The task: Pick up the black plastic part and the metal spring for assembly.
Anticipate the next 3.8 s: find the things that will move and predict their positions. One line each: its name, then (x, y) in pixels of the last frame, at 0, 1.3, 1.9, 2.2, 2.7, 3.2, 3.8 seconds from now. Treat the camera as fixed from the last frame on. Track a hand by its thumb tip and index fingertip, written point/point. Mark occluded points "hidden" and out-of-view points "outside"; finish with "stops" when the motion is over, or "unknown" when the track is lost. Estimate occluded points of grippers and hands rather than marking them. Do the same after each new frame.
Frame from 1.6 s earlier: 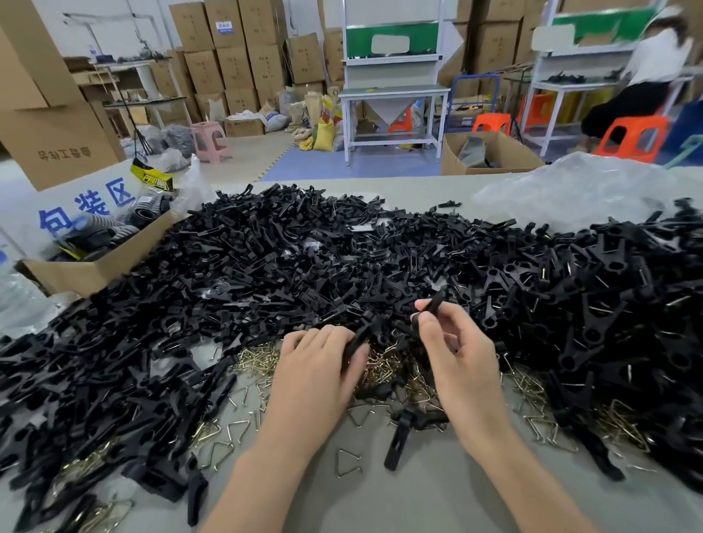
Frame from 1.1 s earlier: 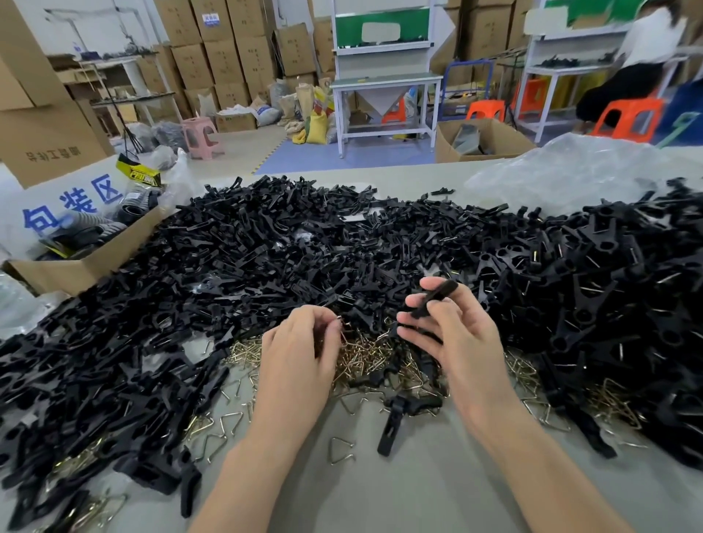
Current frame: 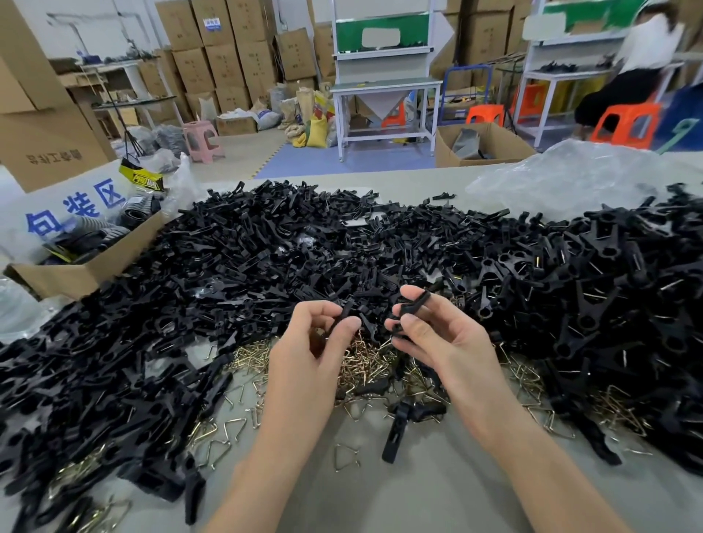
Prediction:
black plastic clip half: (412, 307) (394, 318) (401, 314) (419, 304) (413, 307) (391, 317) (402, 307)
black plastic clip half: (339, 320) (374, 309) (389, 309) (417, 308) (411, 310) (390, 320) (400, 310)
brass wire spring: hidden hidden hidden hidden hidden (364, 331) (346, 316)
left hand: (352, 319)/(344, 315) (362, 322)/(373, 310) (375, 332)/(384, 308) (371, 366)/(376, 344) (368, 361)/(367, 364) (352, 328)/(356, 335) (336, 321)/(341, 333)
right hand: (403, 319)/(399, 291) (384, 330)/(382, 305) (389, 327)/(375, 310) (403, 317)/(404, 290) (400, 318)/(406, 288) (375, 333)/(373, 306) (388, 329)/(381, 300)

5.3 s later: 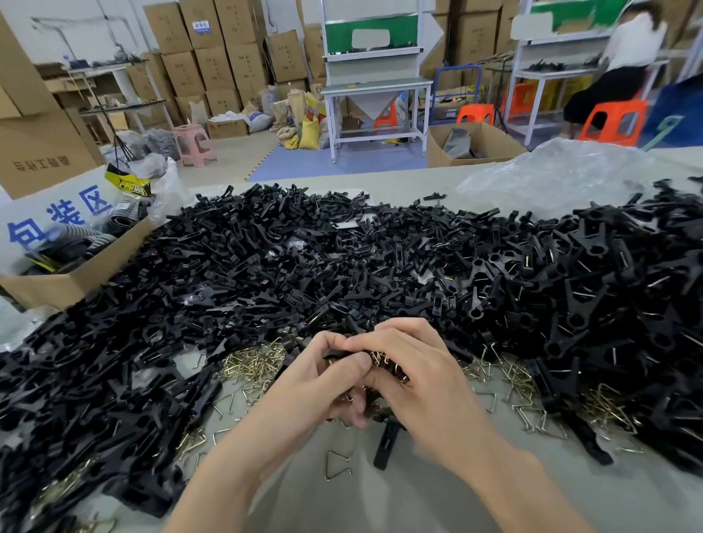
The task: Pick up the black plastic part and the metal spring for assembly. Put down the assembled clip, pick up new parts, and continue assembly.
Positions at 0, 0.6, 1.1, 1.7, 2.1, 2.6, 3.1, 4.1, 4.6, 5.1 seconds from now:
black plastic clip half: (362, 360) (383, 373) (383, 379) hidden hidden hidden hidden hidden hidden hidden
black plastic clip half: (343, 356) (339, 363) (345, 372) hidden hidden hidden hidden hidden hidden hidden
black plastic clip half: hidden hidden hidden hidden hidden hidden (410, 339) (368, 334) (409, 323) (419, 328)
black plastic clip half: hidden hidden hidden hidden hidden hidden (330, 267) (347, 339) (317, 333) (348, 313)
left hand: (373, 361)/(366, 355) (367, 359)/(353, 390) (377, 366)/(376, 392) (351, 335)/(366, 323) (345, 352)/(320, 311) (376, 305)/(376, 260) (336, 271)/(334, 264) (360, 330)/(366, 312) (335, 311)/(332, 321) (355, 322)/(358, 295)
right hand: (365, 365)/(345, 341) (346, 388)/(332, 342) (345, 397)/(329, 355) (484, 274)/(463, 262) (383, 342)/(372, 322) (394, 333)/(380, 326) (404, 334)/(384, 326) (371, 348)/(358, 314) (403, 322)/(402, 311) (408, 321)/(387, 304)

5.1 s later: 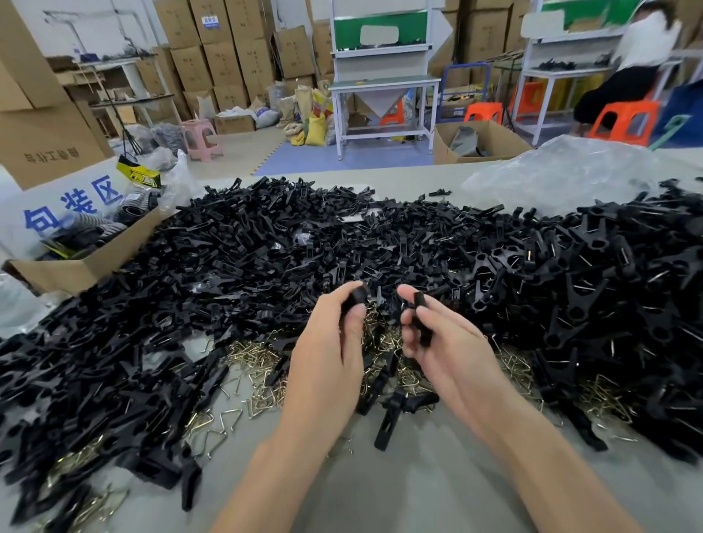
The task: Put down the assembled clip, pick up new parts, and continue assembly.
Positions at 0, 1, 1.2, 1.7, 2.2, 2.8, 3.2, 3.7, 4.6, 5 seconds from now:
black plastic clip half: (422, 318) (399, 308) (399, 308) (400, 309) (400, 309) (399, 311) (406, 309) (430, 292) (413, 305) (400, 321)
black plastic clip half: (354, 300) (375, 307) (378, 308) (379, 309) (381, 309) (385, 313) (393, 310) (424, 292) (409, 305) (396, 317)
left hand: (360, 308)/(364, 283) (376, 310)/(386, 290) (377, 313)/(388, 293) (377, 313)/(392, 295) (377, 313)/(394, 295) (377, 316)/(387, 304) (383, 320)/(384, 297) (365, 333)/(371, 319) (357, 314)/(368, 306) (351, 308)/(362, 298)
right hand: (411, 310)/(391, 294) (398, 317)/(389, 290) (393, 319)/(387, 292) (393, 324)/(388, 297) (389, 322)/(387, 297) (395, 321)/(382, 302) (405, 312)/(380, 317) (426, 301)/(412, 301) (403, 317)/(408, 297) (390, 334)/(396, 315)

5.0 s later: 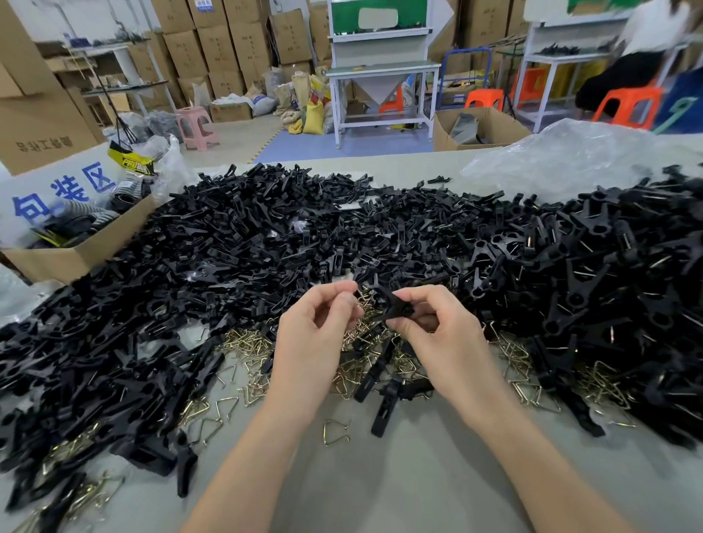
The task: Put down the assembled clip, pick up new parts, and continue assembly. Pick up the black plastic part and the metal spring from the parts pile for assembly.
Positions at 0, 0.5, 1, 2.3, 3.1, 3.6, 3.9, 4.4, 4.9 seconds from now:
black plastic clip half: (397, 308) (389, 315) (386, 314) (400, 350) (392, 299) hidden hidden hidden hidden
black plastic clip half: (392, 303) (385, 310) (381, 308) (359, 331) (387, 302) hidden hidden hidden hidden
left hand: (346, 295)/(358, 285) (361, 300)/(367, 308) (357, 297)/(362, 308) (393, 327)/(391, 349) (398, 314)/(411, 311) (340, 310)/(339, 289) (343, 296)/(321, 250) (364, 260)/(339, 217) (354, 272)/(346, 250)
right hand: (387, 321)/(392, 301) (382, 327)/(387, 311) (381, 327)/(385, 306) (358, 363)/(344, 312) (381, 322)/(378, 298) (398, 307)/(395, 275) (389, 319)/(382, 312) (408, 292)/(400, 294) (409, 291)/(396, 286)

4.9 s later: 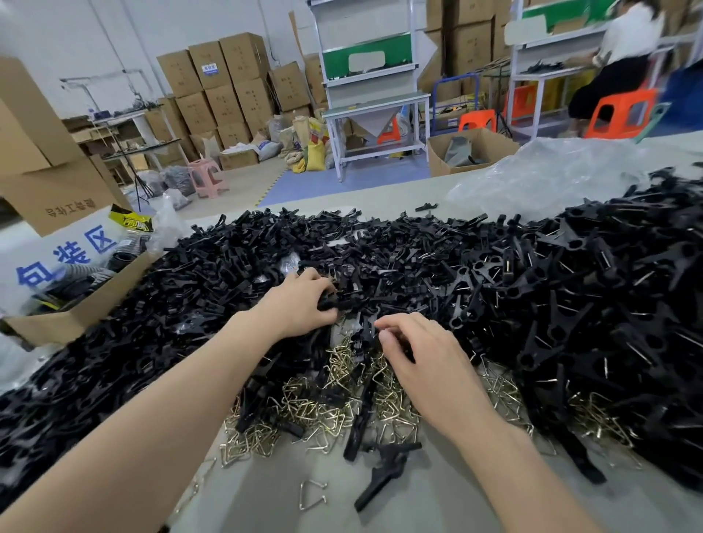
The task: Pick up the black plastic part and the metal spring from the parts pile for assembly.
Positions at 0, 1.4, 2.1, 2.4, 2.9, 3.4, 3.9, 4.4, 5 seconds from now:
black plastic clip half: hidden (386, 342) (367, 348) (387, 344) (370, 347) (358, 357) (348, 361) (352, 365) (376, 339)
black plastic clip half: hidden (257, 301) (338, 348) (322, 357) (325, 349) (332, 361) (338, 360) (347, 365) (374, 332)
left hand: (339, 310)/(331, 288) (263, 304)/(246, 290) (329, 358)/(353, 327) (315, 348)/(325, 341) (326, 354)/(334, 332) (326, 355)/(330, 315) (331, 358)/(342, 328) (334, 361)/(346, 357) (348, 391)/(347, 373)
right hand: (384, 330)/(374, 325) (397, 346)/(378, 332) (383, 331)/(357, 331) (400, 325)/(378, 315) (374, 348)/(366, 314) (360, 357)/(353, 322) (351, 369)/(340, 336) (351, 376)/(339, 338) (383, 343)/(387, 320)

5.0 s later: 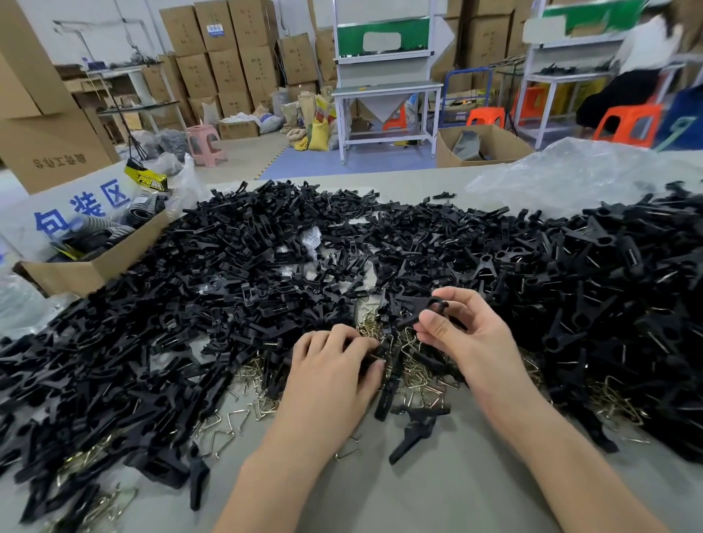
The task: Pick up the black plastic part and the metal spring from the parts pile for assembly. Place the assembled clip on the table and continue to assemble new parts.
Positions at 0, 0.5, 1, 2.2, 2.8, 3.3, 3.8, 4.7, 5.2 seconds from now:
black plastic clip half: (418, 311) (417, 313) (411, 315) (394, 330) (392, 330) (399, 335) (380, 357) (385, 356) hidden
black plastic clip half: (416, 304) (415, 306) (408, 310) (390, 322) (388, 322) (394, 328) (351, 345) (359, 341) hidden
brass wire spring: hidden hidden (351, 326) (363, 333) (366, 330) hidden hidden hidden hidden
left hand: (380, 359)/(376, 343) (355, 334)/(368, 318) (343, 322)/(351, 304) (360, 319)/(349, 305) (367, 320)/(356, 280) (395, 325)/(398, 316) (389, 321)/(403, 367) (394, 320)/(407, 371) (383, 318)/(393, 307)
right hand: (426, 315)/(429, 294) (424, 315)/(427, 294) (413, 320)/(419, 300) (400, 337)/(402, 314) (401, 336)/(400, 315) (405, 335)/(388, 315) (382, 354)/(364, 346) (368, 368)/(358, 349) (479, 236)/(465, 229)

